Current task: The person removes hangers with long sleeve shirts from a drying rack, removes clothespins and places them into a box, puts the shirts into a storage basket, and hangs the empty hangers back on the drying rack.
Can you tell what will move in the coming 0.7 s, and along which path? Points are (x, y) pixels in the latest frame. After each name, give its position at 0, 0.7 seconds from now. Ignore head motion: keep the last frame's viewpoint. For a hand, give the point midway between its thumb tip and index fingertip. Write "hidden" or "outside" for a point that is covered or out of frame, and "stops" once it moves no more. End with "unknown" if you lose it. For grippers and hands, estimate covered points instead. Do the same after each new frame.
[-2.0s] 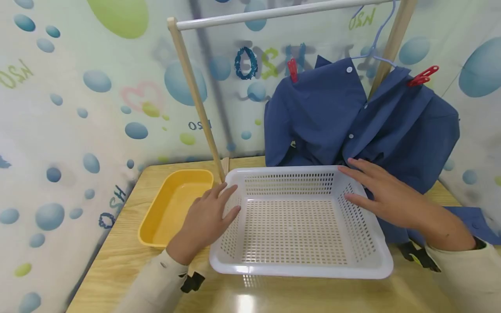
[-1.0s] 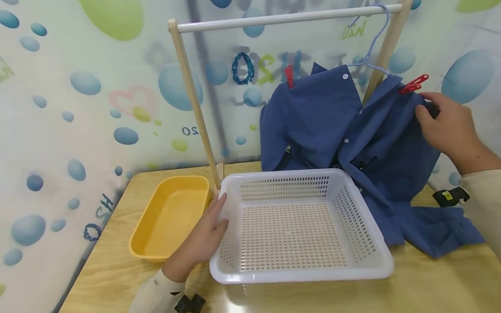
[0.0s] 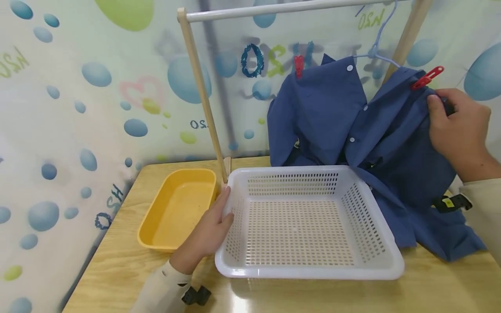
light blue wire hanger: (373, 54) (386, 35)
red clothespin: (299, 66) (298, 45)
red clothespin: (427, 78) (443, 68)
right hand: (428, 91) (440, 85)

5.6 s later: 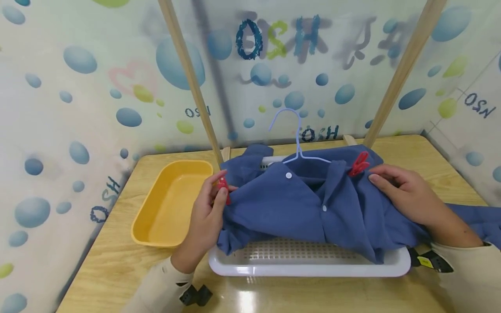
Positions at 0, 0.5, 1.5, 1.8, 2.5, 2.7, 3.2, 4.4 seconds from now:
red clothespin: (224, 190) (226, 189) (224, 193) (225, 193) (226, 200) stops
red clothespin: (359, 164) (350, 170) stops
left hand: (222, 181) (226, 180) (221, 184) (224, 184) (224, 187) (223, 189) (223, 192) (221, 193)
right hand: (364, 178) (358, 183) (354, 184) stops

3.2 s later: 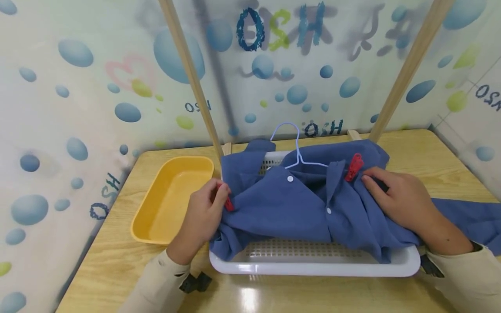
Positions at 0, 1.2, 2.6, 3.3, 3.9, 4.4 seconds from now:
red clothespin: (229, 203) (227, 201) (227, 201) (225, 199) (223, 199) (220, 196)
left hand: (224, 189) (222, 191) (222, 191) (218, 189) (215, 188) (213, 186)

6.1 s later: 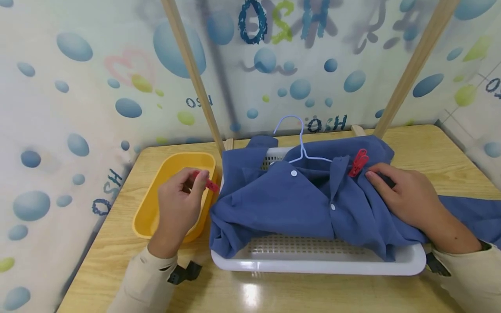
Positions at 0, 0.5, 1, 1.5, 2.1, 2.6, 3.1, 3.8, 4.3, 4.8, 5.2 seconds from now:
red clothespin: (209, 184) (200, 178) (198, 178) (188, 183) (190, 187) (193, 193) (197, 195) (199, 196) (197, 200) stops
left hand: (203, 176) (203, 177) (202, 181) (193, 186) (191, 193) (194, 197) (194, 198) (195, 199) (195, 186) (212, 170) (247, 165)

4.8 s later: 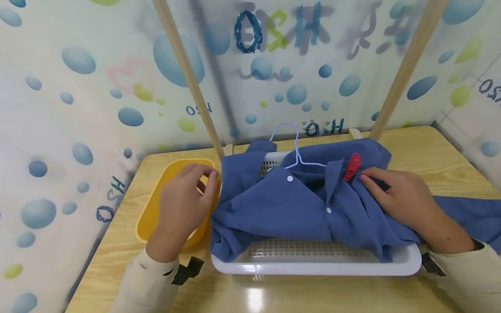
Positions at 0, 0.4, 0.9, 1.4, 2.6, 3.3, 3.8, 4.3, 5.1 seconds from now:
light blue wire hanger: (298, 159) (298, 159) (298, 159) (293, 128) (294, 143) stops
left hand: (210, 175) (242, 169) (280, 163) (321, 160) (349, 169) (344, 178) (350, 171) (342, 172) (342, 171)

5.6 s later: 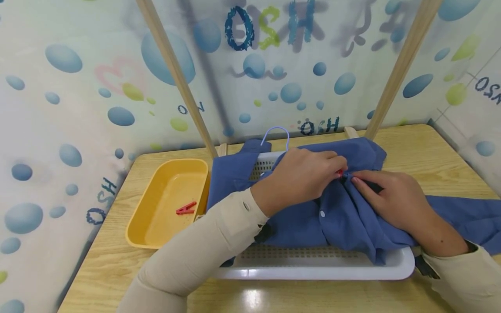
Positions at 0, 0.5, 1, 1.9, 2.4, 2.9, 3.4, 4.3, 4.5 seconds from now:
light blue wire hanger: (287, 142) (288, 140) (286, 133) (290, 163) stops
red clothespin: (339, 173) (340, 170) (338, 159) (278, 146) (217, 159) (182, 184) (176, 202) (180, 208) (180, 207)
left hand: (337, 173) (337, 171) (337, 164) (279, 144) (214, 160) (182, 184) (177, 201) (180, 205) (182, 201)

